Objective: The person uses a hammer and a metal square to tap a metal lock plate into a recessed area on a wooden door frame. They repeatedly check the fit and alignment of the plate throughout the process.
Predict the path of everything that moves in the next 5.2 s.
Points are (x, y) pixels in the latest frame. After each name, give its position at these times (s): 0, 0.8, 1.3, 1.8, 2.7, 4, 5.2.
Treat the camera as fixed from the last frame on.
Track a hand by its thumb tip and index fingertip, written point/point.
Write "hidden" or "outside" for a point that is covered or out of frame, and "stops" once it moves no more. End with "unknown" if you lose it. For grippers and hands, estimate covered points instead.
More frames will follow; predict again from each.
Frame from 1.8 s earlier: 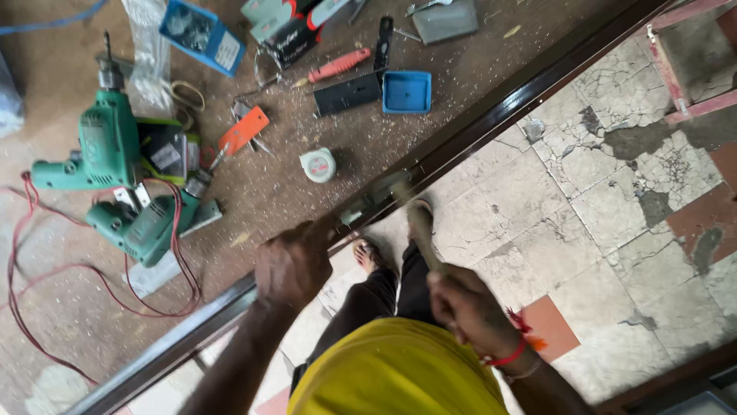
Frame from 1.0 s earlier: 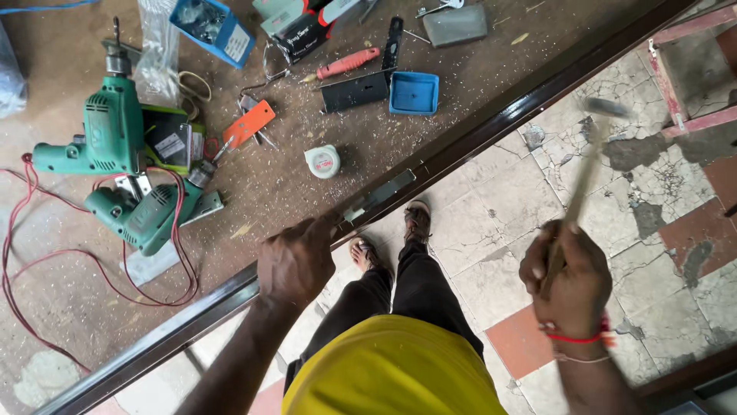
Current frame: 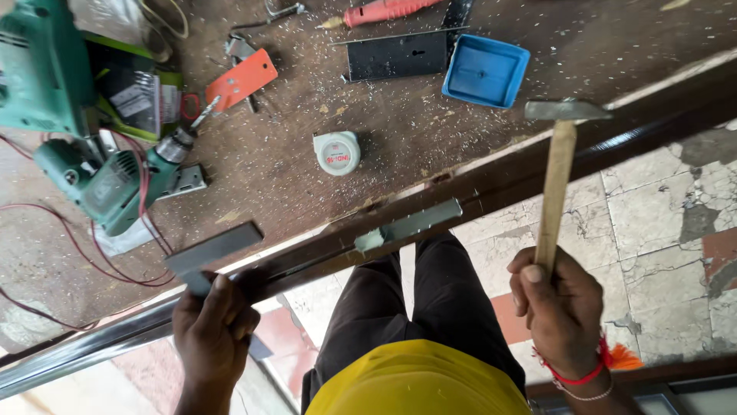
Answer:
wooden-handled hammer: (555, 190) (534, 169) (534, 188) (518, 176) (574, 233) (448, 246) outside
metal try square: (201, 263) (190, 292) (190, 294) (203, 270) (368, 237) (359, 247) (336, 253)
left hand: (218, 282)/(220, 292) (155, 316)/(210, 321) (158, 312)/(208, 316) (175, 290)/(210, 295) (324, 242)/(323, 233) (323, 244)/(326, 228) (319, 243)/(318, 234)
right hand: (528, 269)/(511, 269) (526, 248)/(513, 247) (522, 261)/(509, 256) (525, 250)/(504, 245) (563, 323)/(530, 307) (469, 286)/(458, 310) (671, 305)/(641, 310)

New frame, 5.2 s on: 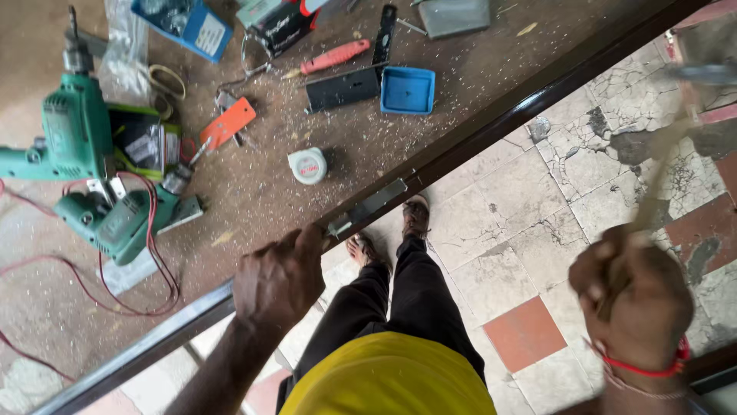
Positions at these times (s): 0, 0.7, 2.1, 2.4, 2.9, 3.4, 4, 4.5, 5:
wooden-handled hammer: (659, 173) (476, 217) (521, 241) (525, 246) (525, 250) (537, 248) (501, 244) (493, 245) (428, 301)
metal try square: (329, 231) (299, 215) (259, 163) (312, 184) (306, 179) stops
orange rectangular plate: (228, 123) (228, 123) (228, 123) (228, 123) (228, 123) (228, 123) (223, 77) (360, 218) (364, 224)
left hand: (317, 241)/(315, 237) (278, 240)/(274, 259) (237, 170)/(229, 163) (305, 172)/(304, 155) (344, 178)/(345, 166) (242, 113)/(233, 79) (230, 75)/(212, 68) (366, 233)/(363, 237) (374, 219)/(380, 209)
right hand: (606, 256)/(586, 266) (488, 267)/(483, 297) (506, 296)/(497, 316) (506, 300)/(497, 318) (502, 302)/(496, 317) (510, 299)/(505, 310) (482, 297)/(474, 316) (476, 300)/(470, 316) (438, 310)/(436, 301)

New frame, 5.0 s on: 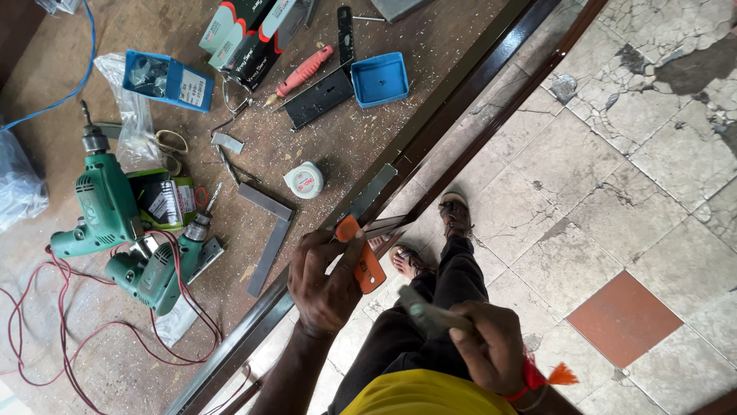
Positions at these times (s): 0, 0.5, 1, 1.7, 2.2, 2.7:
wooden-handled hammer: (443, 319) (421, 348) (433, 363) (453, 315) (537, 244) (440, 258)
orange rectangular plate: (360, 254) (361, 249) (358, 252) (304, 236) (315, 232) (320, 233)
left hand: (361, 246)/(361, 235) (358, 246)/(362, 230) (358, 245)/(360, 231) (319, 240)/(313, 230) (330, 240)/(322, 233) (332, 239)/(322, 238)
right hand: (455, 326)/(453, 318) (434, 312)/(442, 308) (439, 320)/(453, 320) (452, 305)/(457, 305) (499, 264)/(499, 270) (463, 303)/(453, 262)

